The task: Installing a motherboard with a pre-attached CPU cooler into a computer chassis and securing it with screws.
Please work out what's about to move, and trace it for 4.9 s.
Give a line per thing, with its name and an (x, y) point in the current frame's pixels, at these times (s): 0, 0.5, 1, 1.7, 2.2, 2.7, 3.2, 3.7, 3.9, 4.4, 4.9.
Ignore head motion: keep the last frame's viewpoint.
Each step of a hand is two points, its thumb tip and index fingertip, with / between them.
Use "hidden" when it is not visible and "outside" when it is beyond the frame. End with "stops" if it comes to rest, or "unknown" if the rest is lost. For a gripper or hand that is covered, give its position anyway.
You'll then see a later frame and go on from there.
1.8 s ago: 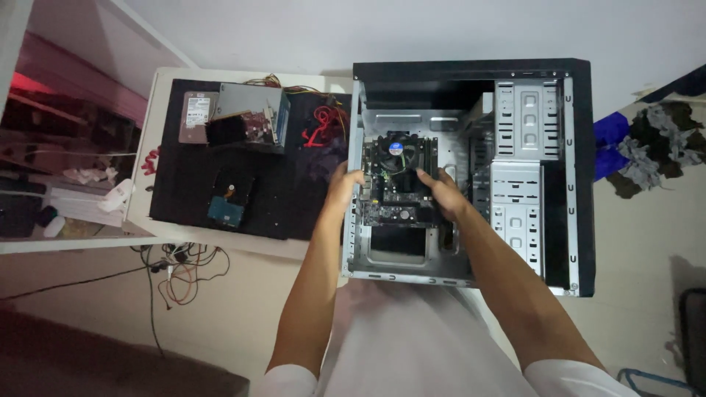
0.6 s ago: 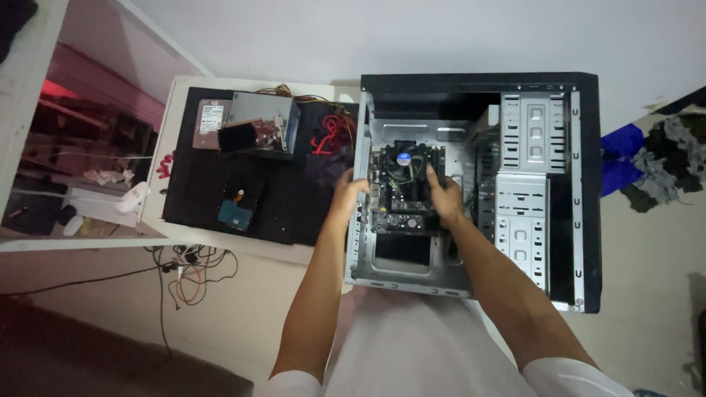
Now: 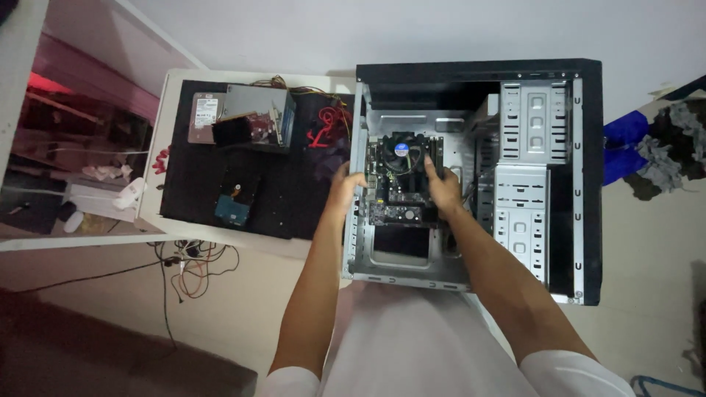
right hand: (424, 157)/(427, 175) (423, 157)/(427, 175) (423, 159)/(428, 175) (426, 160)/(431, 176) (422, 160)/(437, 172) (421, 169)/(436, 184) (427, 168)/(438, 178) (427, 170)/(440, 178) (432, 177)/(443, 178) (430, 185)/(441, 185) (429, 186)/(449, 183)

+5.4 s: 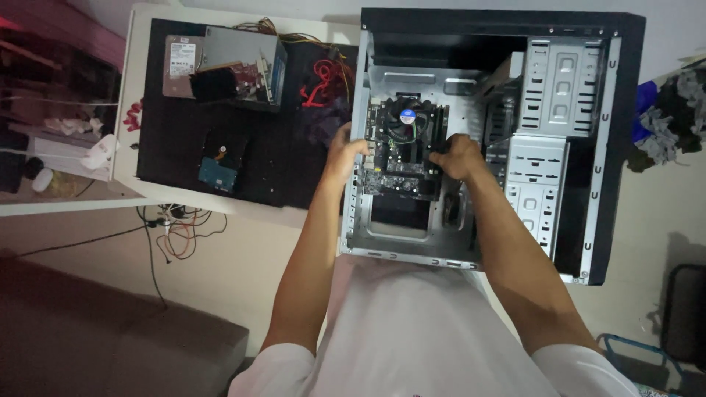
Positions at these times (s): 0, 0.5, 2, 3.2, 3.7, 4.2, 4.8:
left hand: (369, 151)/(361, 126) (370, 151)/(362, 125) (368, 150)/(363, 124) (369, 151)/(362, 124) (369, 150)/(362, 124) (374, 147)/(362, 125) (323, 174)/(310, 167)
right hand: (434, 155)/(451, 151) (432, 156)/(447, 155) (430, 151)/(449, 139) stops

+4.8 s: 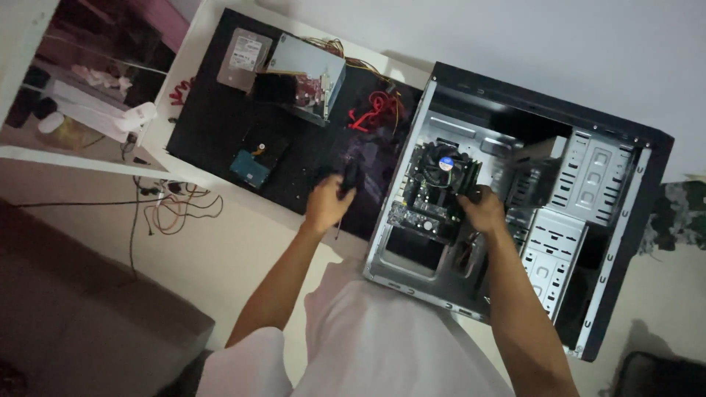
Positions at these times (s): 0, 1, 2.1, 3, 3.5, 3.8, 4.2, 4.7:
black-handled screwdriver: (346, 192) (460, 210) (494, 211) (496, 210) (498, 210) (511, 226) (517, 249) (517, 247)
small screw: hidden hidden hidden (303, 171) (310, 154) (390, 187) (430, 221) (432, 214)
left hand: (355, 192)/(343, 182) (426, 224)/(431, 218) (306, 170)/(299, 168) (302, 174)/(301, 168) (307, 155)/(306, 154) (388, 191)/(389, 184) (423, 212)/(429, 212) (428, 207)/(433, 209)
right hand: (460, 197)/(475, 190) (479, 223)/(459, 180) (522, 196)/(507, 194) (526, 194)/(510, 194) (526, 193)/(511, 193) (545, 215)/(530, 215) (562, 250)/(548, 247) (558, 250)/(544, 247)

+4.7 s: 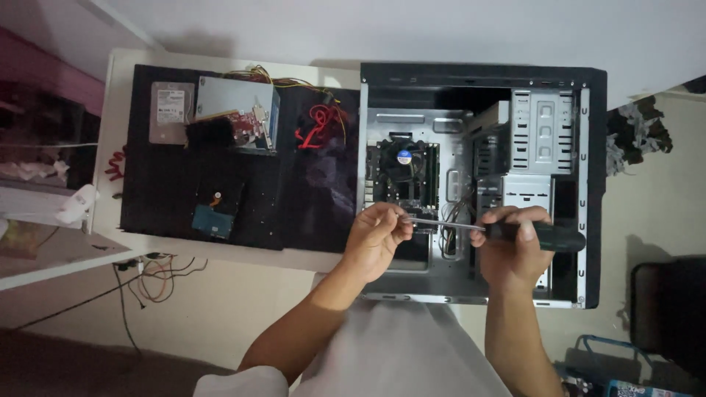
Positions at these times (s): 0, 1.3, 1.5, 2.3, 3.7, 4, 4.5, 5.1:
black-handled screwdriver: (490, 229) (472, 226) (471, 229) (470, 226) (463, 133) stops
small screw: (402, 217) (406, 199) (406, 200) (402, 199) hidden hidden hidden hidden
left hand: (395, 212)/(401, 212) (402, 197)/(407, 193) (402, 197)/(407, 194) (401, 196)/(408, 195) (431, 199)/(422, 161) stops
right hand: (529, 223)/(515, 222) (510, 236)/(497, 227) (507, 239)/(495, 230) (507, 237)/(494, 229) (461, 130)/(473, 120) (458, 131)/(470, 121) stops

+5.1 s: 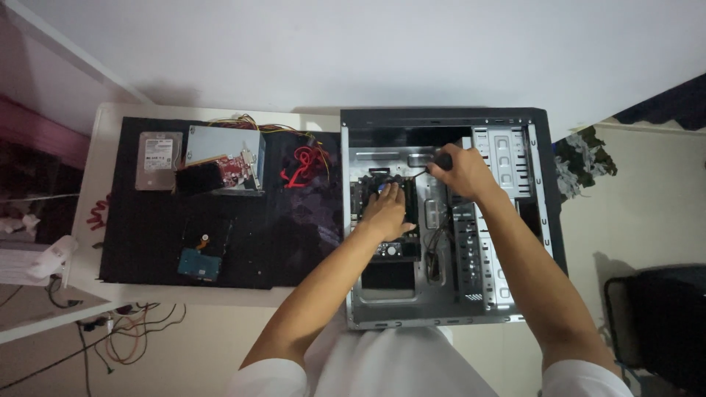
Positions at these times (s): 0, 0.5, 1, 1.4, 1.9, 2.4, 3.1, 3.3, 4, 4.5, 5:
right hand: (429, 169)/(439, 158) (420, 157)/(440, 150) (420, 164)/(421, 154) (428, 157)/(430, 150) (434, 164)/(436, 149) (431, 164)/(441, 153) (424, 166)/(436, 152) (426, 173)/(438, 147) (437, 169)/(445, 148) (437, 166)/(445, 149) (423, 159)/(434, 149)

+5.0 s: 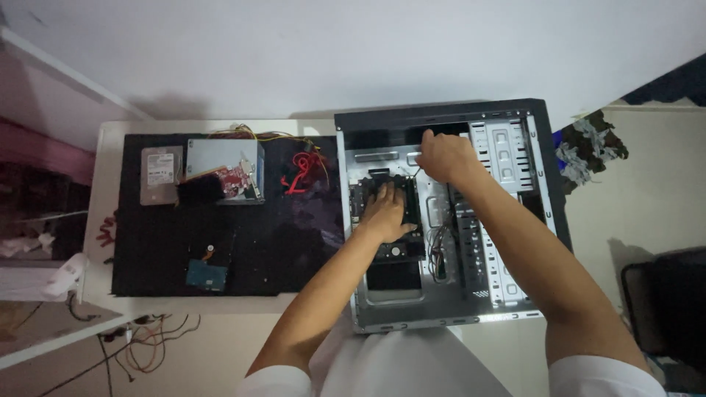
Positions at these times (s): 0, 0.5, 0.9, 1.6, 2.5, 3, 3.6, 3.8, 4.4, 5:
right hand: (421, 157)/(432, 146) (423, 157)/(433, 145) (427, 159)/(436, 146) (434, 163)/(441, 147) (433, 161)/(440, 145) (433, 162)/(444, 148) (443, 161)/(446, 145) (441, 161)/(445, 142) (429, 163)/(443, 145) (429, 164)/(443, 144)

